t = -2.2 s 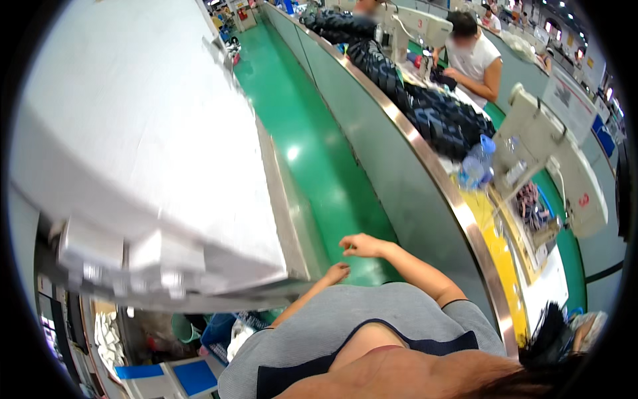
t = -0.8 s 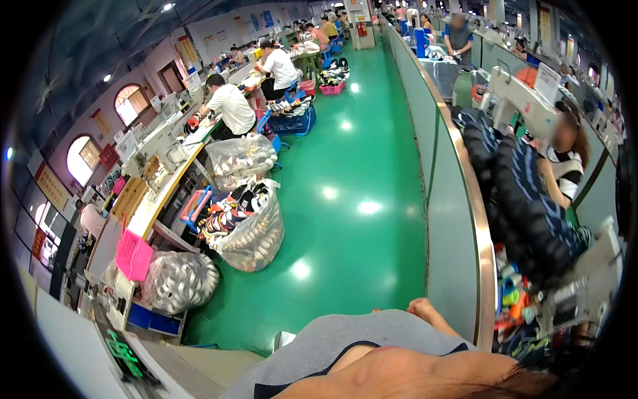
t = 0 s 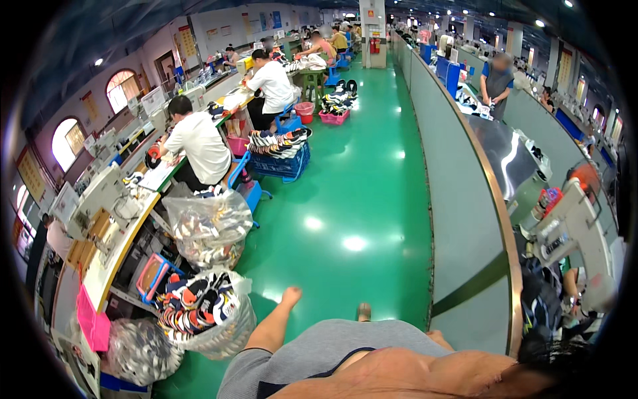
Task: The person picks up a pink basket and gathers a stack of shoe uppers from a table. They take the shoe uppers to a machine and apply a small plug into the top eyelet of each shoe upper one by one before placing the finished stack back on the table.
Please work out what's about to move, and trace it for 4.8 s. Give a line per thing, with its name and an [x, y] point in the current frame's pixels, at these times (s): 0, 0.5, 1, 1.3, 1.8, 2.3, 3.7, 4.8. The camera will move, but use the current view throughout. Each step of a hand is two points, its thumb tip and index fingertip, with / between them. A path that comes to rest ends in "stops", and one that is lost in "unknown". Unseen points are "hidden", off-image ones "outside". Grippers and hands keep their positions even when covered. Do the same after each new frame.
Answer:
pink plastic basket: [237, 146] [237, 146] [237, 146] [237, 146] [237, 146] [237, 146] [250, 144] [250, 134]
left hand: [296, 292]/[295, 292] [307, 225]/[305, 228] [311, 147]/[311, 149] [333, 105]/[333, 107] [308, 135]/[309, 137] [303, 101]/[301, 104] [312, 91]/[313, 92] [309, 92]/[309, 94]
right hand: [420, 334]/[419, 334] [383, 174]/[383, 175] [389, 157]/[390, 160] [385, 131]/[385, 134] [330, 81]/[330, 84] [307, 83]/[307, 85] [247, 123]/[247, 125] [255, 101]/[255, 102]

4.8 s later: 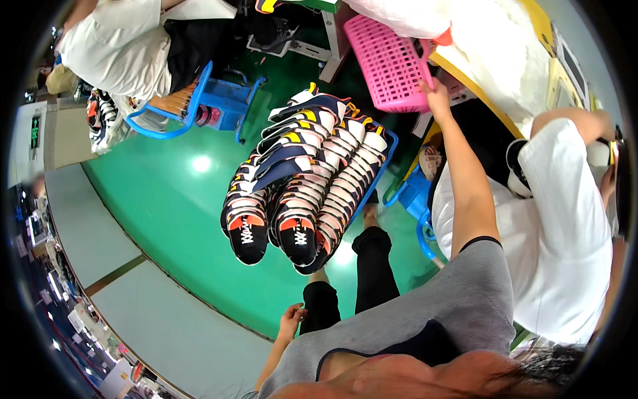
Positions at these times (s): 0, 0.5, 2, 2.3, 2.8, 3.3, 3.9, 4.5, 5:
pink plastic basket: [391, 62] [374, 129] outside outside [450, 385] [494, 352] [488, 327] [491, 335] [501, 323]
left hand: [300, 310]/[302, 304] [278, 317]/[279, 311] outside outside outside/[452, 398] [486, 371]/[485, 365] [487, 358]/[484, 353] [518, 341]/[513, 338] [573, 310]/[567, 304]
right hand: [423, 80]/[423, 80] [426, 200]/[429, 190] outside outside outside [480, 388]/[485, 386] [509, 363]/[510, 360] [551, 335]/[552, 331] [598, 267]/[607, 257]

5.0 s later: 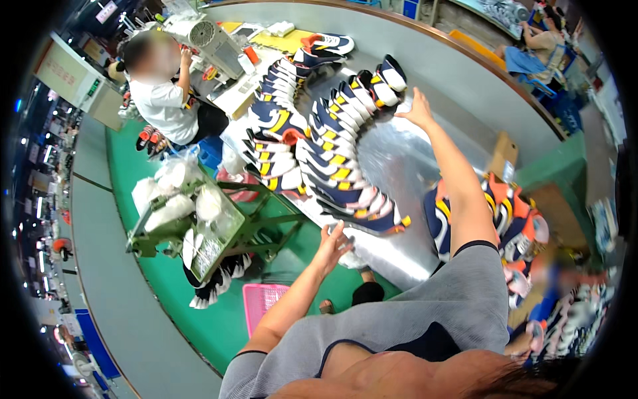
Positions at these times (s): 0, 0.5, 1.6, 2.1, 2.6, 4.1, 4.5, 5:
long stack of navy and white shoe uppers: [334, 150] [340, 148] [321, 147] [283, 307] [289, 300] [304, 210] stops
single navy and white shoe upper: [329, 45] [329, 45] hidden hidden hidden [347, 11] [349, 16] [373, 52]
left hand: [340, 225]/[334, 225] [356, 190]/[348, 202] [303, 234]/[270, 232] [269, 355]/[269, 353] [285, 320]/[286, 323] [306, 83]/[279, 94] [309, 82]/[286, 95] [300, 88]/[280, 94]
right hand: [396, 115]/[416, 88] [369, 78]/[377, 70] [366, 105]/[365, 95] [273, 304]/[276, 296] [289, 294]/[289, 283] [341, 12]/[340, 10] [340, 18]/[341, 13] [364, 54]/[370, 44]

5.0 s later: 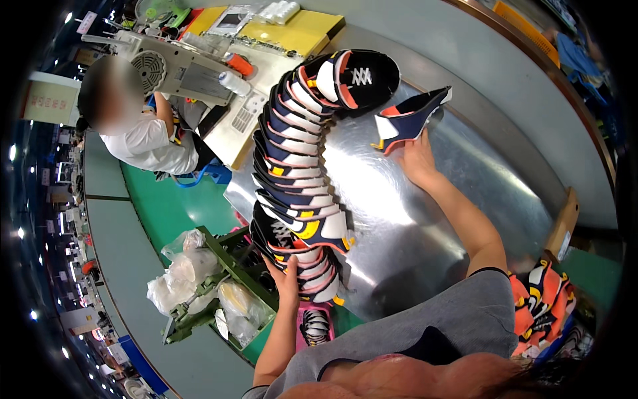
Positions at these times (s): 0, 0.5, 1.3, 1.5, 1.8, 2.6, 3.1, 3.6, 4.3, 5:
long stack of navy and white shoe uppers: [296, 155] [296, 155] [296, 155] [307, 156] [302, 151] [290, 162] [278, 178] [297, 217] [299, 309] [298, 280]
short stack of navy and white shoe uppers: [304, 261] [304, 261] [304, 261] [304, 261] [304, 261] [304, 261] [315, 281] [296, 333] [320, 372] [321, 332]
single navy and white shoe upper: [411, 118] [451, 162] [397, 23] [388, 62] [352, 66] [344, 79] [323, 108] [372, 144] [297, 271] [269, 250]
left hand: [291, 260]/[268, 254] [292, 265]/[268, 258] [314, 257]/[277, 240] [308, 228]/[281, 226] [319, 212]/[274, 211] [273, 275]/[244, 267] [299, 275]/[269, 253] [281, 342]/[255, 309] [299, 376]/[286, 356] [299, 328]/[304, 325]
right hand: [395, 152]/[407, 127] [397, 180]/[410, 140] [358, 54]/[369, 34] [320, 73]/[342, 64] [322, 103]/[333, 81] [306, 99]/[322, 97] [298, 149]/[304, 135] [344, 195]/[350, 161] [299, 300]/[300, 282] [276, 268]/[280, 252]

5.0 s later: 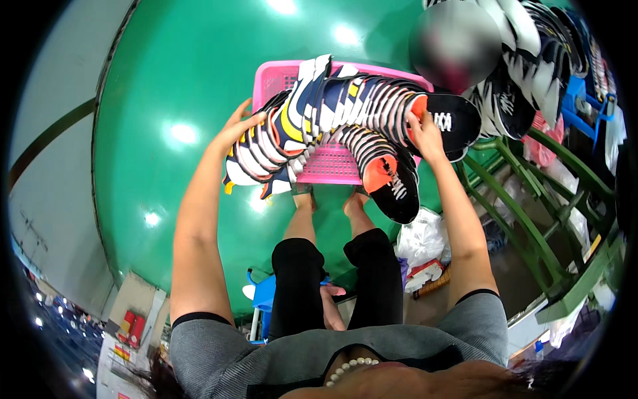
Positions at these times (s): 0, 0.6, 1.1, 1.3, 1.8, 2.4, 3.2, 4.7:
pink plastic basket: [339, 125] [323, 118] [240, 117] [223, 44] outside hidden hidden hidden
long stack of navy and white shoe uppers: [357, 145] [357, 141] [299, 126] [304, 23] hidden hidden hidden hidden
long stack of navy and white shoe uppers: [347, 103] [333, 100] [227, 81] [211, 3] outside hidden hidden hidden
short stack of navy and white shoe uppers: [257, 155] [243, 156] [153, 191] [115, 142] outside hidden hidden hidden
single navy and white shoe upper: [444, 121] [422, 124] [330, 40] outside hidden hidden hidden hidden
left hand: [263, 116]/[248, 104] [239, 122]/[233, 110] [170, 118]/[176, 109] [157, 58]/[166, 54] unknown
right hand: [412, 115]/[422, 116] [416, 135]/[406, 133] [355, 68]/[338, 70] outside outside outside outside unknown

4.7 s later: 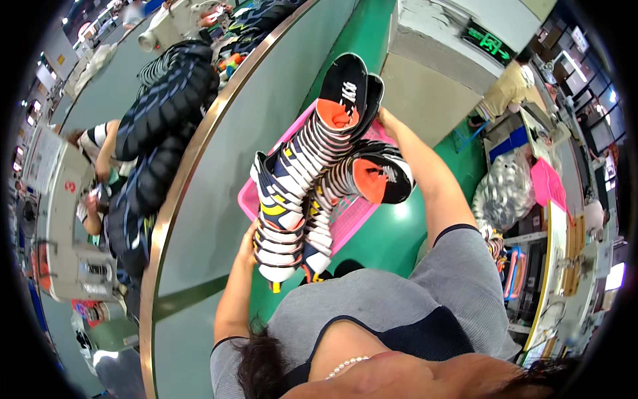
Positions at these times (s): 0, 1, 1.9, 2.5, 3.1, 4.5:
pink plastic basket: [321, 188] [344, 62] [375, 44] [396, 44] [413, 50] [420, 46]
long stack of navy and white shoe uppers: [337, 188] [356, 52] [386, 42] [388, 40] [404, 43] [412, 41]
long stack of navy and white shoe uppers: [301, 162] [329, 53] [374, 38] [404, 42] [425, 50] [422, 56]
short stack of navy and white shoe uppers: [279, 249] [330, 100] [342, 56] [369, 27] [414, 40] [423, 24]
single navy and white shoe upper: [343, 93] [337, 32] [413, 46] [431, 92] hidden [375, 100]
left hand: [258, 221]/[271, 219] [309, 102]/[320, 107] [338, 52]/[339, 61] [383, 30]/[380, 35] [426, 42]/[421, 47] [437, 36]/[434, 42]
right hand: [369, 105]/[362, 109] [356, 29]/[354, 34] [418, 42]/[414, 45] [428, 83]/[425, 85] [418, 87]/[417, 90] [360, 91]/[362, 92]

